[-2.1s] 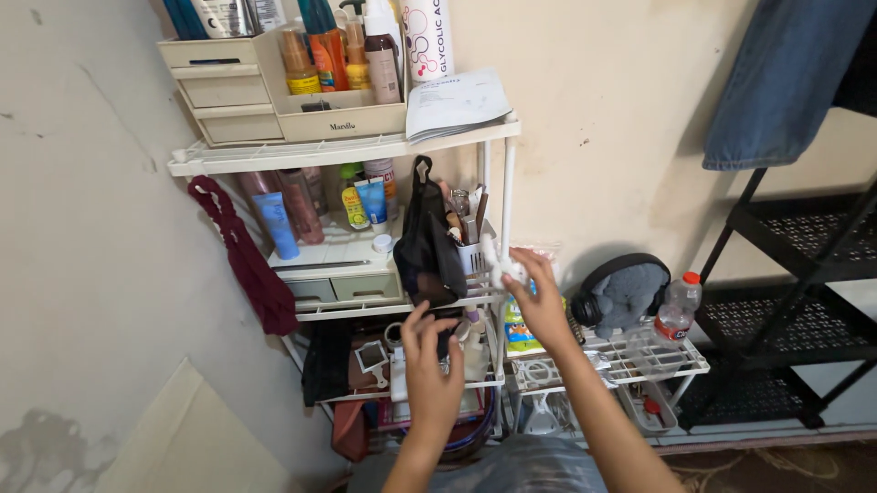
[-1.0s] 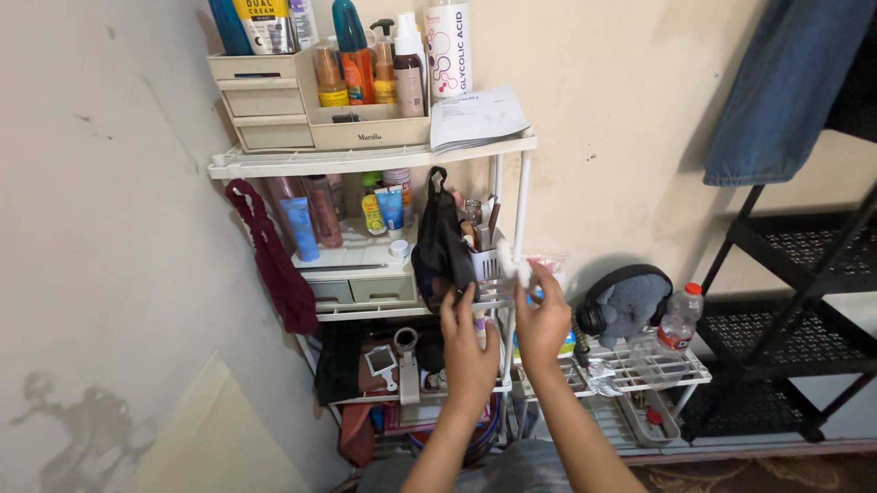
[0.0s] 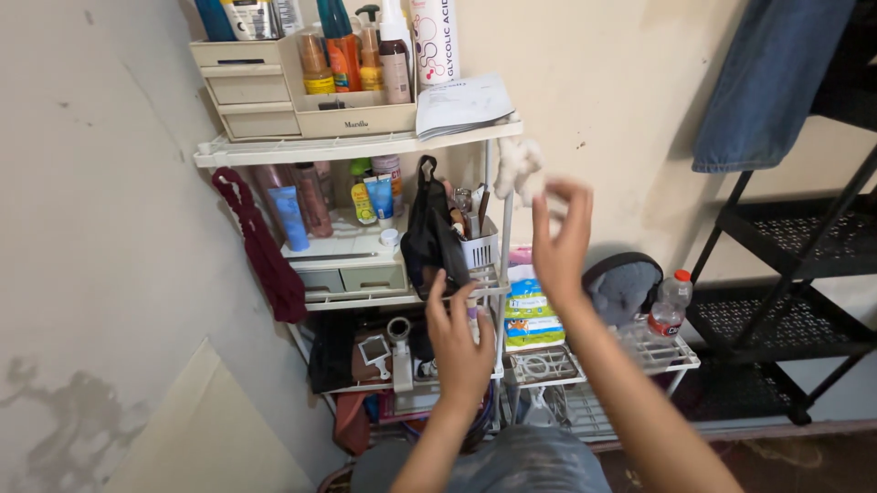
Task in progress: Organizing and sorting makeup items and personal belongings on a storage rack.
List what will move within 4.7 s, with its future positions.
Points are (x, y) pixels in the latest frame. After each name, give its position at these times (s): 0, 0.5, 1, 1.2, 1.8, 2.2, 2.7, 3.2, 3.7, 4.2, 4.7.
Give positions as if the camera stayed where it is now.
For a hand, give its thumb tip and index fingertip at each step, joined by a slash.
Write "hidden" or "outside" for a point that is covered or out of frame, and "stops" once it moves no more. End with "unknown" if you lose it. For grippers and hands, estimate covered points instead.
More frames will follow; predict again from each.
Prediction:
black leather wallet: (452, 253) (452, 253) (452, 241) (447, 240) (452, 246) (457, 270) (464, 290) (478, 389) outside outside outside
white slotted basket of lip products: (478, 249) (482, 247) (480, 252) (478, 256) (482, 261) (480, 250) (481, 252) (499, 240) (591, 280) (533, 468) outside
white slotted basket with eyelash curler: (470, 216) (470, 216) (470, 216) (470, 216) (470, 216) (472, 219) (476, 223) (493, 210) (596, 251) (520, 412) (509, 455)
left hand: (483, 313)/(473, 287) (493, 317)/(487, 290) (486, 294)/(461, 258) (478, 283)/(453, 247) (481, 299)/(456, 268) (473, 327)/(454, 296) (456, 334)/(443, 307) (448, 411)/(447, 383) outside/(452, 491) outside/(468, 411) outside/(470, 431)
right hand: (536, 201)/(548, 188) (494, 245)/(492, 229) (504, 247)/(489, 240) (505, 240)/(491, 234) (502, 238)/(497, 230) (491, 221)/(488, 215) (490, 231)/(486, 219) (503, 223)/(507, 200) (618, 263)/(609, 245) (561, 438)/(541, 422) (543, 488)/(529, 466)

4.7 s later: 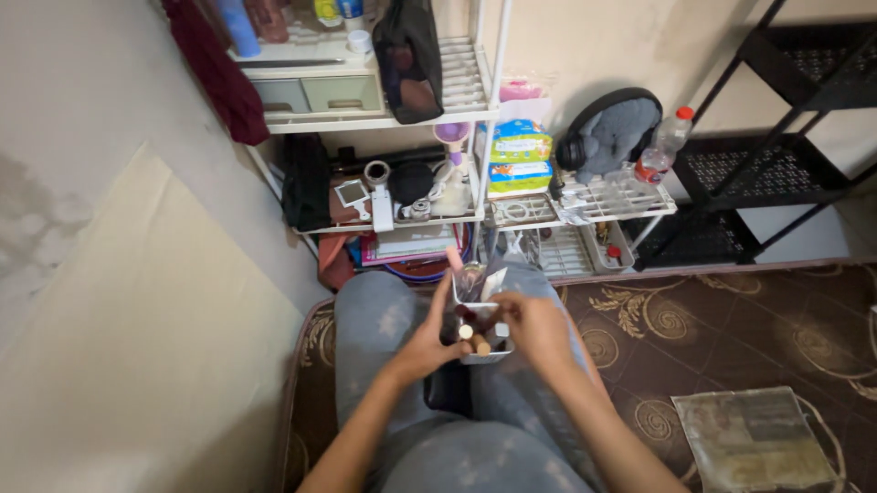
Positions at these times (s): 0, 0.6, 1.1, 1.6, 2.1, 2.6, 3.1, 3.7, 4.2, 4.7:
white slotted basket of lip products: (484, 338) (519, 335) (519, 336) (517, 328) (448, 272) (412, 277) (425, 301) (431, 286) (450, 288) (451, 297)
white slotted basket with eyelash curler: (477, 288) (520, 282) (515, 279) (515, 275) (420, 201) (383, 211) (393, 213) (402, 208) (418, 215) (415, 222)
gray-purple cosmetic tube: hidden hidden hidden hidden (402, 201) (421, 173) (414, 166) (466, 129) (410, 204) (414, 200)
long brown makeup pencil: hidden hidden hidden (528, 302) (507, 305) (482, 309) (450, 313) (445, 288) (473, 294) (479, 300)
left hand: (474, 352)/(440, 268) (498, 271)/(482, 248) (525, 268)/(515, 248) (496, 247)/(510, 236) (385, 222)/(450, 225) (343, 209)/(374, 177) (349, 227)/(393, 216) (370, 214)/(433, 198) (375, 228)/(457, 246) (373, 233)/(461, 250)
right hand: (506, 315)/(495, 298) (537, 305)/(533, 299) (542, 313)/(522, 296) (537, 302)/(527, 299) (457, 230)/(445, 219) (443, 216)/(425, 197) (423, 176)/(424, 134) (503, 115)/(526, 83) (412, 192)/(406, 166) (395, 210)/(412, 104)

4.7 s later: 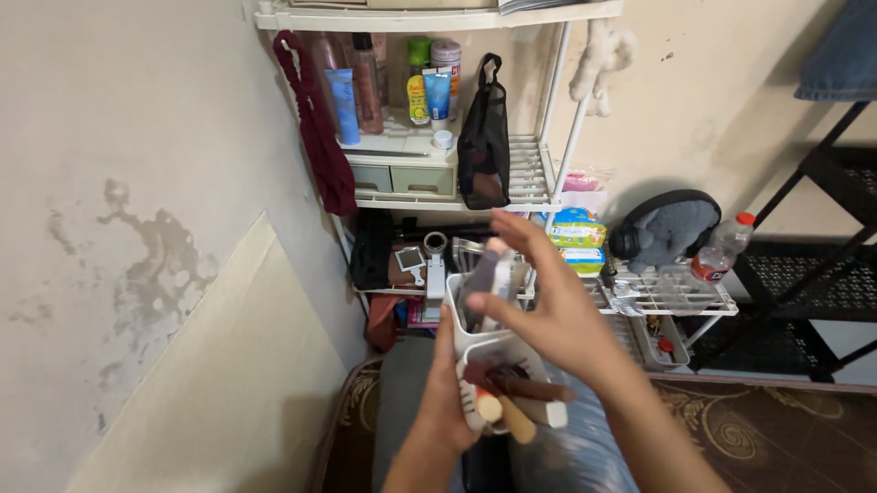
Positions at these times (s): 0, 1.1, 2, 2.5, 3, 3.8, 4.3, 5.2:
white slotted basket of lip products: (507, 383) (525, 446) (502, 419) (487, 384) (494, 389) (489, 390) (496, 397) (492, 382)
white slotted basket with eyelash curler: (482, 308) (501, 344) (478, 325) (462, 307) (467, 309) (462, 306) (464, 310) (482, 305)
gray-purple cosmetic tube: (480, 285) (493, 349) (491, 364) (472, 313) (478, 317) (454, 316) (449, 333) (449, 313)
long brown makeup pencil: (534, 390) hidden (524, 447) hidden hidden hidden hidden hidden
left hand: (439, 311)/(519, 337) (455, 332)/(524, 337) (435, 317)/(488, 313) (426, 320)/(493, 317) (424, 319)/(492, 299) (421, 310)/(479, 309) (423, 320)/(498, 315) (454, 306)/(492, 296)
right hand: (473, 301)/(498, 214) (506, 413)/(542, 286) (555, 440)/(577, 319) (460, 434)/(470, 331) (503, 382)/(527, 330) (504, 446)/(494, 356) (493, 369)/(486, 340) (537, 333)/(525, 307)

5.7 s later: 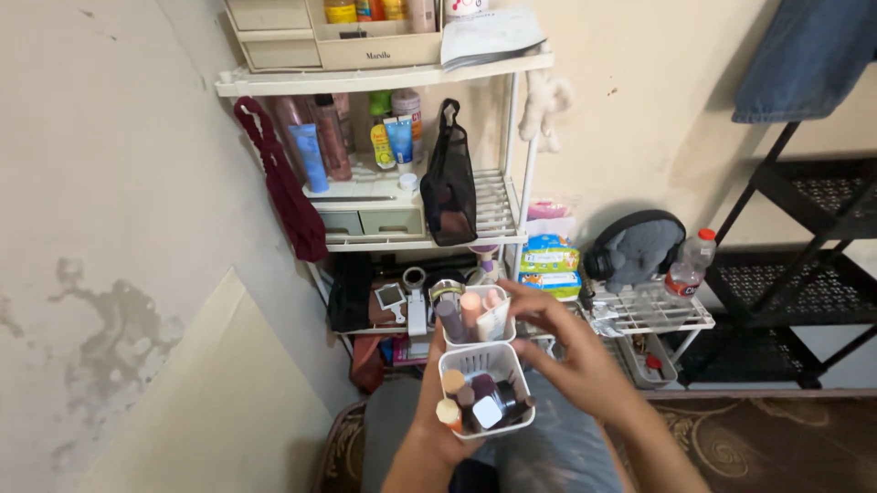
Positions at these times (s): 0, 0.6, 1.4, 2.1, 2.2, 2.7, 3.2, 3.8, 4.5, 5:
white slotted basket of lip products: (485, 390) (476, 402) (481, 411) (479, 412) (478, 409) (488, 438) (471, 416) (473, 413) (464, 404) (488, 407)
white slotted basket with eyelash curler: (476, 316) (462, 329) (455, 342) (456, 337) (457, 336) (468, 348) (453, 341) (446, 338) (445, 333) (474, 336)
gray-purple cosmetic tube: (451, 319) (436, 335) (445, 342) (449, 338) (447, 339) (459, 362) (432, 346) (433, 331) (418, 326) (448, 329)
thin black makeup pencil: (518, 408) (557, 365) hidden hidden hidden hidden hidden hidden hidden hidden
long brown makeup pencil: hidden hidden hidden (499, 336) (548, 271) (464, 308) (467, 324) (470, 308) (472, 292) (507, 297)
left hand: (447, 311)/(492, 309) (435, 324)/(480, 329) (430, 332)/(482, 350) (423, 337)/(486, 357) (423, 335)/(483, 353) (431, 342)/(487, 355) (434, 334)/(476, 349) (423, 341)/(463, 338) (416, 344)/(454, 334) (442, 347)/(484, 358)
right hand: (517, 350)/(508, 322) (581, 345)/(574, 342) (489, 414)/(466, 369) (567, 278)/(553, 284) (631, 224)/(601, 233) (500, 267)/(492, 255) (500, 334)/(489, 286) (462, 363)/(462, 318) (510, 330)/(516, 294) (506, 367)/(493, 289)

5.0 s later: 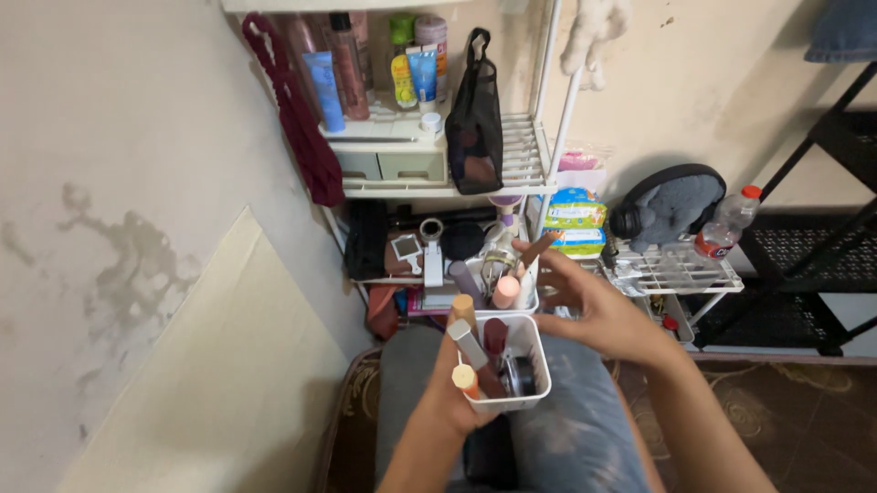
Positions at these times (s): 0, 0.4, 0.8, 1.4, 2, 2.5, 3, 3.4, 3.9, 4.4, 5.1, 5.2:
black leather wallet: (489, 452) (489, 452) (489, 452) (489, 452) (489, 452) (489, 452) (489, 452) (489, 452) (489, 452) (489, 452) (482, 428) (480, 385)
white slotted basket of lip products: (504, 363) (538, 310) (524, 298) (511, 295) (509, 276) (523, 216) (522, 149) (515, 146) (519, 144) (514, 147) (526, 147) (526, 147)
white slotted basket with eyelash curler: (499, 290) (579, 223) (600, 125) (522, 109) stops
gray-purple cosmetic tube: (466, 283) (539, 219) (582, 102) hidden hidden hidden hidden hidden hidden hidden hidden hidden
long brown makeup pencil: (534, 251) (608, 189) (633, 91) (543, 71) stops
left hand: (459, 301)/(503, 314) (501, 232)/(563, 253) (501, 242)/(553, 254) (490, 247)/(530, 257) (484, 233)/(514, 247) (500, 180)/(530, 183) (488, 173)/(520, 181) (492, 164)/(521, 174) (496, 159)/(516, 164) (488, 160)/(509, 165) (463, 315)/(461, 313) (462, 318)/(460, 314)
right hand: (527, 324)/(517, 243) (588, 260)/(583, 191) (608, 137)/(619, 101) (531, 119)/(528, 88) (576, 111)/(588, 95) (541, 223)/(552, 199) (539, 148)/(541, 141) (533, 134)/(537, 119) (526, 156)/(526, 125) (516, 176)/(516, 131) (497, 428)/(479, 392) (495, 372)/(493, 348)

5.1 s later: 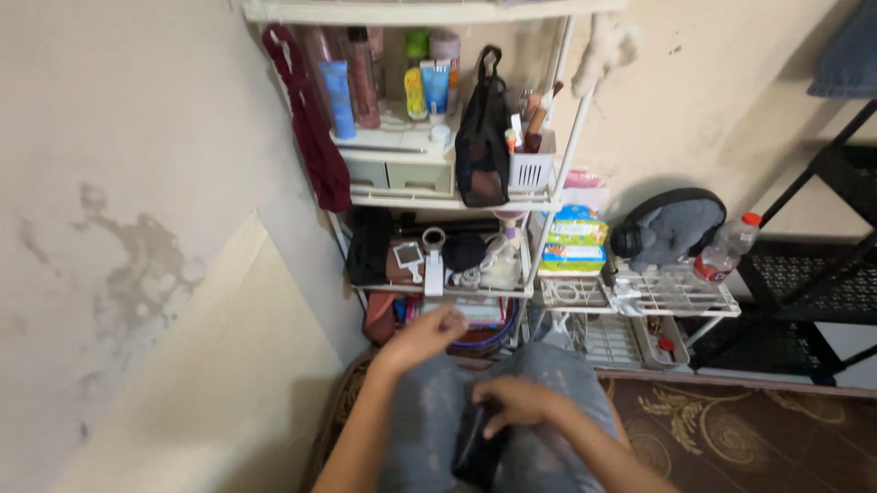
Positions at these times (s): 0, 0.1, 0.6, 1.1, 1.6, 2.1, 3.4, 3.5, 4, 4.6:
black leather wallet: (478, 441) (479, 398) (523, 288) (546, 266) (527, 187) (499, 155) (513, 155) (517, 159) (603, 208) (611, 150)
left hand: (465, 327)/(462, 325) (463, 330)/(461, 325) (557, 331)/(500, 223) (477, 197)/(452, 176) (461, 156)/(456, 153) (475, 167)/(470, 156) (475, 201)/(456, 172) (479, 206)/(462, 173) (533, 220)/(513, 184) (552, 194)/(536, 159)
right hand: (493, 442)/(476, 404) (493, 386)/(492, 361) (521, 301)/(500, 290) (539, 271)/(529, 262) (521, 208)/(536, 179) (495, 183)/(511, 150) (507, 178)/(523, 161) (517, 188)/(527, 172) (611, 219)/(617, 202) (618, 156)/(618, 143)

